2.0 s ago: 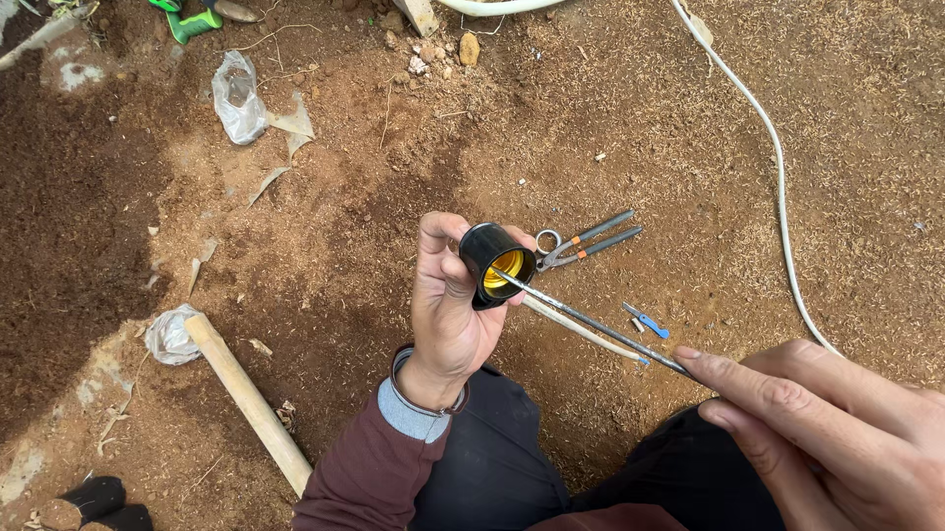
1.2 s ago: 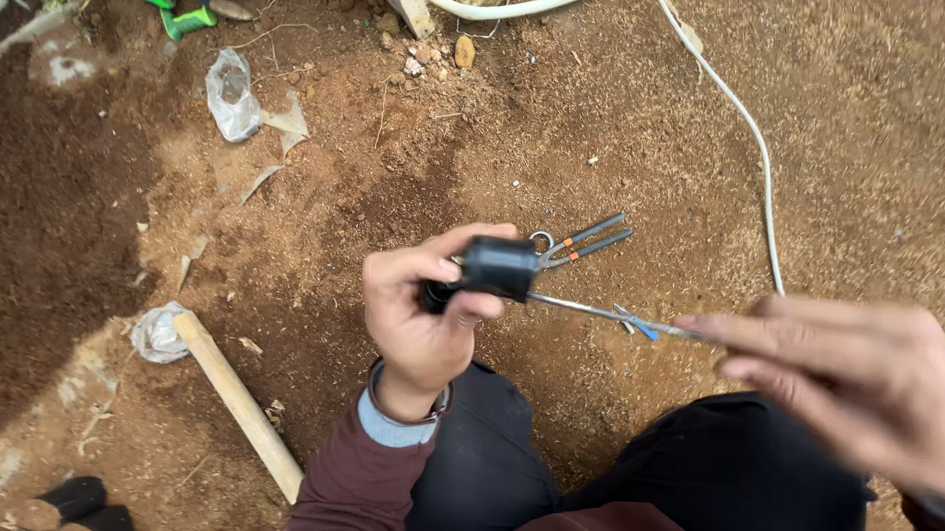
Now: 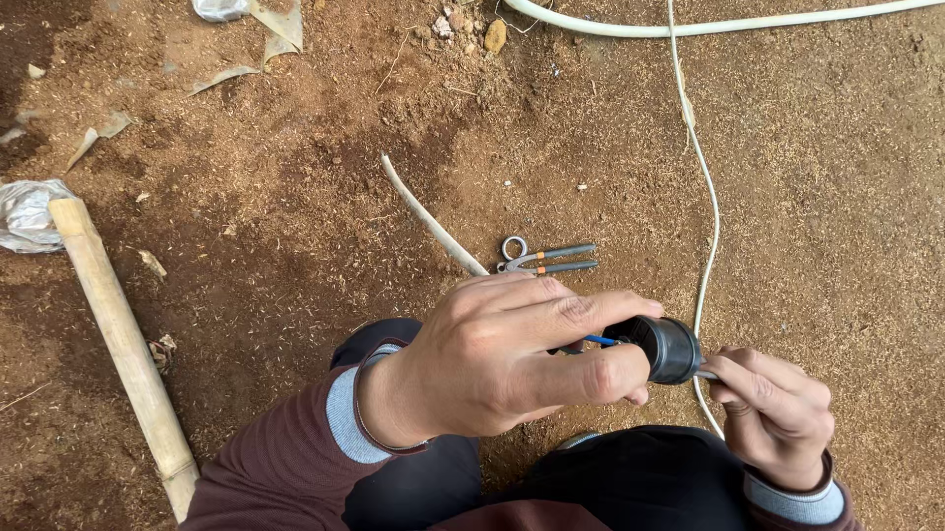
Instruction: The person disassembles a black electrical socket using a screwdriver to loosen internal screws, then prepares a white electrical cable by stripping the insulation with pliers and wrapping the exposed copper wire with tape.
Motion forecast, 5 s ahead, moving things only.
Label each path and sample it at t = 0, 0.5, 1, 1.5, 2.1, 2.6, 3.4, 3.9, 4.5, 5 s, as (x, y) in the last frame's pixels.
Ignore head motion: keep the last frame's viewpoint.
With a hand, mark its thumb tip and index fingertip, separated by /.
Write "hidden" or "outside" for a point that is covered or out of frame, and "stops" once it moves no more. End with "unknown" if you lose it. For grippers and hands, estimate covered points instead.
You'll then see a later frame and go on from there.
black lamp socket with short white cable: (659, 350) (659, 313) (636, 170) (578, 195) (594, 211) (621, 234) (638, 232) (648, 227) (644, 237) (644, 249)
long screwdriver with amber handle: (709, 375) (700, 346) (694, 306) (671, 236) (653, 211) (638, 211) (649, 209) (641, 215) (730, 199) (722, 238)
left hand: (645, 400)/(644, 367) (644, 361)/(637, 304) (668, 209)/(642, 114) (598, 207)/(584, 162) (601, 217)/(593, 199) (592, 210)/(605, 221) (607, 226)/(606, 212) (639, 235)/(627, 211) (666, 274)/(643, 209) (668, 291)/(647, 206)
right hand: (707, 375)/(709, 351) (708, 358)/(698, 336) (620, 310)/(666, 238) (621, 284)/(632, 241) (617, 257)/(628, 242) (650, 264)/(654, 249) (674, 262)/(679, 253) (672, 264)/(686, 249) (669, 257)/(680, 247) (671, 284)/(682, 264)

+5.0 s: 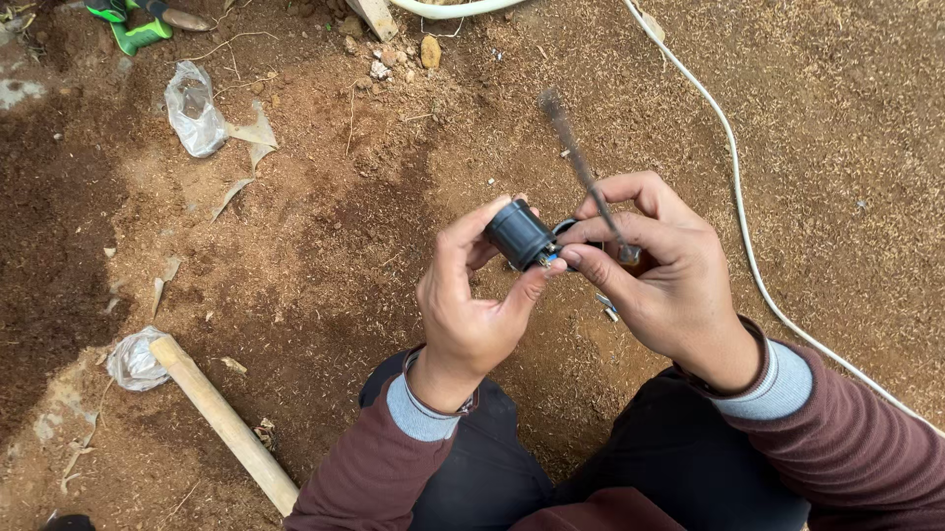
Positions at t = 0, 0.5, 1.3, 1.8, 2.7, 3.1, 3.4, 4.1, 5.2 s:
black lamp socket with short white cable: (521, 237) (537, 247) (535, 257) (532, 251) (532, 244) (530, 245) (528, 244) (498, 242) (494, 243)
long screwdriver with amber handle: (596, 196) (622, 192) (650, 210) (655, 222) (593, 206) (608, 200) (617, 186) (671, 345) (652, 337)
left hand: (559, 268)/(498, 202) (568, 270)/(543, 214) (561, 287)/(534, 238) (563, 290)/(538, 226) (549, 267)/(540, 212) (555, 273)/(538, 215) (549, 270)/(534, 219) (528, 254)/(503, 215) (519, 257)/(494, 215)
right hand: (568, 257)/(568, 236) (569, 260)/(576, 254) (566, 273)/(565, 262) (566, 269)/(565, 260) (561, 258)/(563, 249) (563, 257)/(566, 252) (558, 256)/(562, 247) (729, 392)/(720, 349) (697, 381)/(701, 349)

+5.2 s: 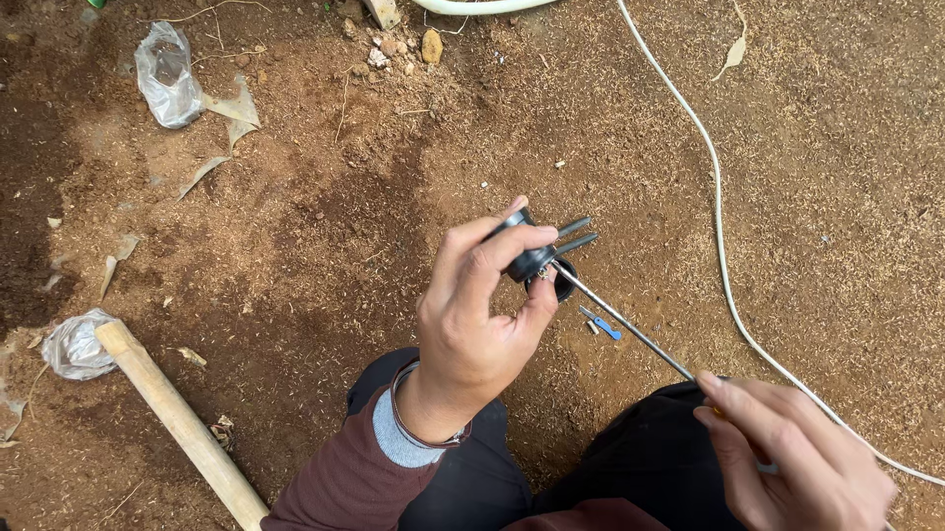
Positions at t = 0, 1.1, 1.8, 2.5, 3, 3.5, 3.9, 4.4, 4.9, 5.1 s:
black lamp socket with short white cable: (529, 255) (539, 259) (548, 281) (540, 279) (535, 288) (535, 297) (538, 300) (536, 299) (531, 302) (529, 305)
long screwdriver with amber handle: (667, 360) (672, 249) (682, 287) (690, 268) (663, 264) (661, 274) (658, 316) (626, 321) (614, 326) (623, 304)
left hand: (550, 271)/(537, 227) (570, 288)/(541, 228) (579, 310)/(565, 258) (589, 333)/(559, 259) (553, 307)/(547, 266) (539, 315)/(556, 292) (553, 327)/(551, 286) (544, 327)/(543, 278) stops
right hand: (711, 407)/(719, 377) (574, 274)/(580, 266) (576, 295)/(585, 288) (572, 299)/(579, 293) (570, 300)/(573, 295) (565, 307)/(571, 303) (563, 309)/(572, 303) (562, 308)/(569, 301) stops

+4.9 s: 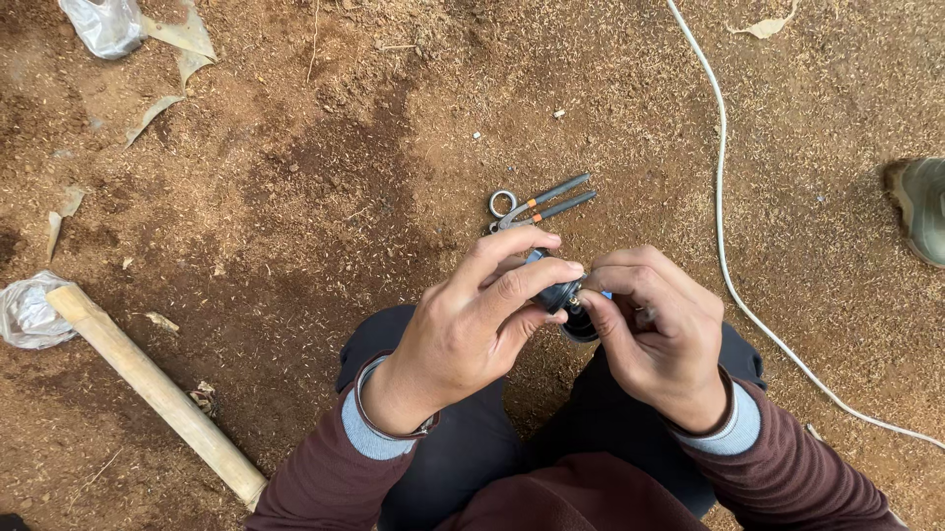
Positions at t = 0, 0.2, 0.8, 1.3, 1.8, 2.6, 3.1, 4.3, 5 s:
black lamp socket with short white cable: (554, 288) (551, 291) (554, 303) (554, 302) (550, 295) (532, 317) (558, 313) (594, 263) (597, 264)
long screwdriver with amber handle: (645, 316) (656, 291) (723, 336) (726, 343) (691, 314) (642, 314) (597, 304) (702, 250) (712, 232)
left hand: (564, 314)/(575, 262) (564, 320)/(568, 267) (560, 329)/(565, 282) (567, 331)/(565, 281) (559, 325)/(553, 275) (541, 302)/(536, 292) (567, 303)/(559, 288) (605, 300)/(593, 220) (605, 305)/(588, 247)
right hand: (583, 292)/(594, 283) (580, 297)/(588, 288) (587, 305)/(596, 295) (590, 304)/(600, 295) (584, 295)/(593, 286) (580, 299)/(590, 293) (587, 305)/(595, 292) (626, 285)/(637, 275) (623, 284)/(633, 274)

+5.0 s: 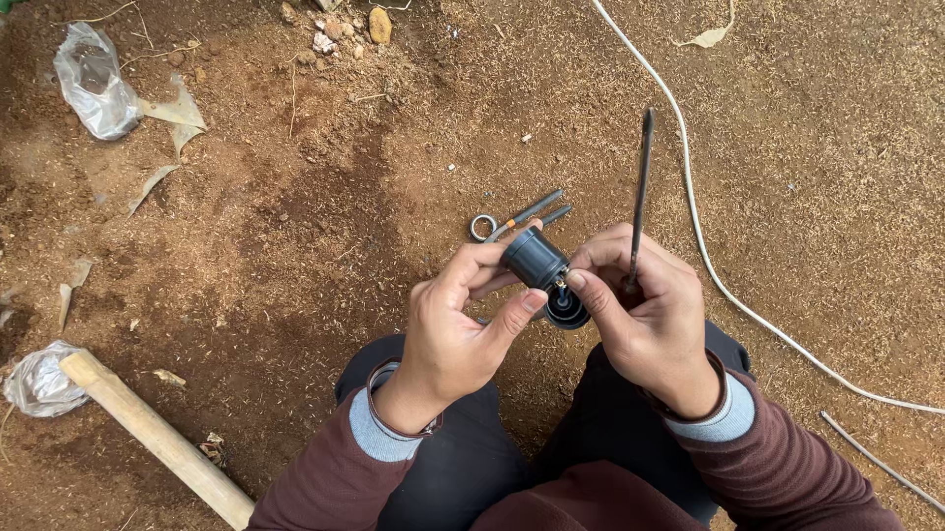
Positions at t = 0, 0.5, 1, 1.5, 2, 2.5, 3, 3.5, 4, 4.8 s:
long screwdriver with amber handle: (638, 221) (647, 240) (635, 246) (641, 235) (646, 231) (646, 231) (699, 241) (658, 267) (640, 242) (648, 225)
left hand: (545, 296)/(528, 247) (549, 309)/(525, 259) (533, 310)/(498, 236) (566, 341)/(571, 269) (568, 315)/(575, 260) (568, 311)/(567, 250) (559, 313)/(561, 266) (552, 296)/(568, 263) (577, 325)/(574, 259) (558, 309)/(576, 262)
right hand: (568, 278)/(576, 268) (570, 280)/(581, 275) (560, 290)/(573, 284) (571, 292)/(577, 283) (574, 294)/(579, 287) (578, 288)/(580, 279) (606, 285)/(603, 262) (571, 303)/(580, 279) (570, 295)/(580, 281) (573, 299)/(578, 293)

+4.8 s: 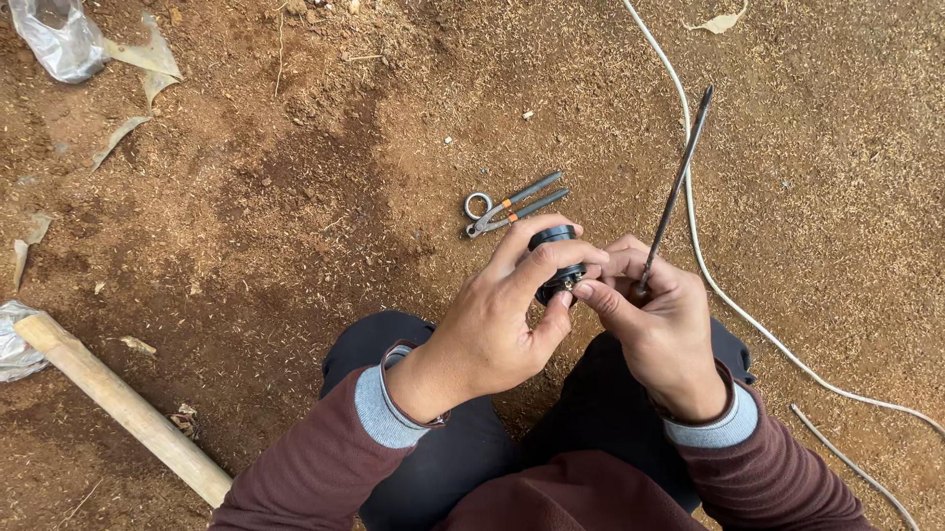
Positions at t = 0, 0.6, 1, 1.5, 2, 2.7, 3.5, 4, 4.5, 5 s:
black lamp socket with short white cable: (557, 258) (555, 258) (553, 261) (555, 257) (553, 249) (548, 244) (548, 244) (544, 249) (524, 234) (516, 227)
long screwdriver with amber handle: (666, 215) (662, 212) (661, 214) (670, 202) (658, 198) (658, 188) (677, 209) (667, 211) (649, 281) (662, 341)
left hand: (568, 299)/(594, 250) (571, 296)/(589, 247) (571, 293)/(590, 255) (585, 311)/(592, 253) (571, 289)/(593, 241) (562, 278)/(587, 237) (573, 279)/(584, 226) (566, 278)/(579, 229) (551, 258)/(557, 218) (540, 247)/(546, 205)
right hand: (580, 288)/(586, 282) (582, 286)/(590, 285) (584, 284)/(586, 282) (586, 281)/(587, 276) (577, 277)/(582, 271) (572, 271)/(580, 262) (575, 269)/(580, 267) (570, 268)/(577, 267) (667, 342)/(656, 290) (701, 390)/(694, 342)

